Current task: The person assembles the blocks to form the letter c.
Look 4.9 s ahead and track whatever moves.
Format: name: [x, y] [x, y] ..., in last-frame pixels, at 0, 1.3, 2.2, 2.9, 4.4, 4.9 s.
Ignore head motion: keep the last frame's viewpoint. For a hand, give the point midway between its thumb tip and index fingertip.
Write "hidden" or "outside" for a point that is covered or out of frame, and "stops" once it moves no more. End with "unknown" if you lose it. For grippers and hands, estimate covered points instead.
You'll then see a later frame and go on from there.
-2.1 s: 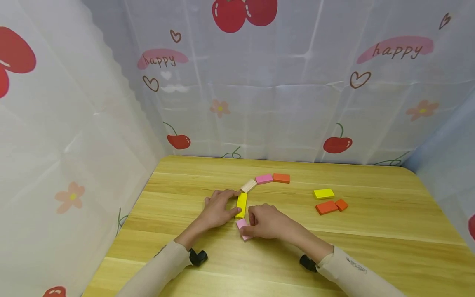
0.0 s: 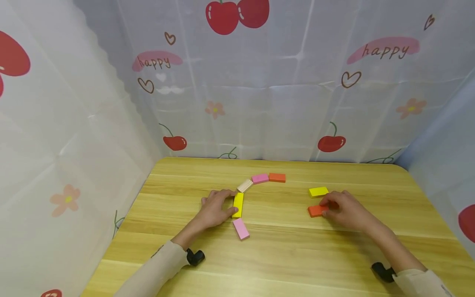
long red-orange block: [318, 210] [312, 221] [306, 227] [300, 232] [284, 242] [279, 244]
right hand: [323, 210] [317, 222] [312, 229] [306, 234] [289, 244] [283, 246]

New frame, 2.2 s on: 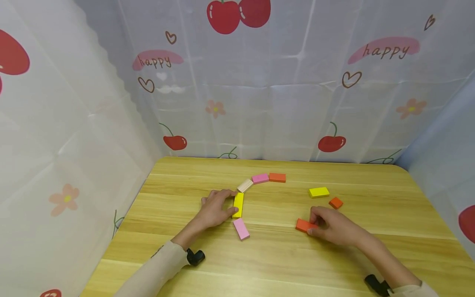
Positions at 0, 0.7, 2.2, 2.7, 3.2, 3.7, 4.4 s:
long red-orange block: [307, 227] [301, 232] [284, 242] [279, 244] [274, 244] [269, 245] [263, 246]
right hand: [312, 228] [306, 234] [290, 244] [283, 246] [279, 247] [274, 248] [268, 248]

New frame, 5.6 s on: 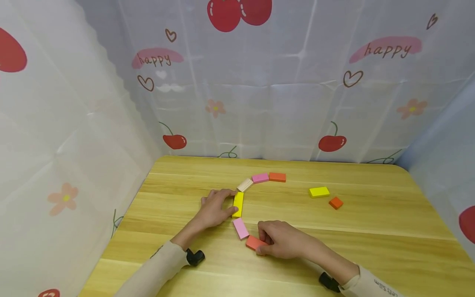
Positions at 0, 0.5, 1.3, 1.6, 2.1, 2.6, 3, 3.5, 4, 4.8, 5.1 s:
yellow rectangular block: [319, 191] [319, 191] [319, 191] [319, 191] [319, 191] [318, 194] [315, 198] [314, 203] [311, 208] [308, 215] [306, 219]
right hand: [262, 247] [273, 239] [313, 197] [319, 189] [320, 190] [318, 193] [315, 197] [313, 201] [312, 206] [308, 214] [306, 218]

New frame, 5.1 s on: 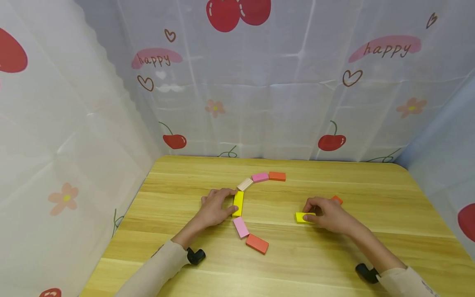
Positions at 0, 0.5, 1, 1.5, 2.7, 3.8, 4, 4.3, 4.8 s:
yellow rectangular block: [306, 218] [302, 225] [297, 232] [294, 238] [283, 246] stops
right hand: [306, 217] [303, 223] [299, 231] [295, 237] [283, 245] [280, 245] [280, 244] [293, 232] [323, 204]

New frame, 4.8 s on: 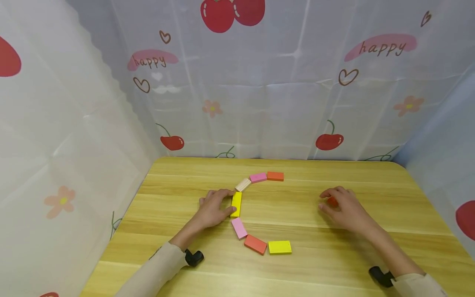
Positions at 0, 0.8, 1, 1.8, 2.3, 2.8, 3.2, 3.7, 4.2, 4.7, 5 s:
small orange square block: [333, 201] [334, 201] [332, 203] [325, 211] [321, 218] [316, 223] [312, 227] [307, 233] [302, 237] [298, 239] [297, 240]
right hand: [321, 204] [334, 201] [333, 202] [325, 210] [320, 217] [315, 222] [311, 225] [306, 230] [301, 235] [297, 237] [296, 238]

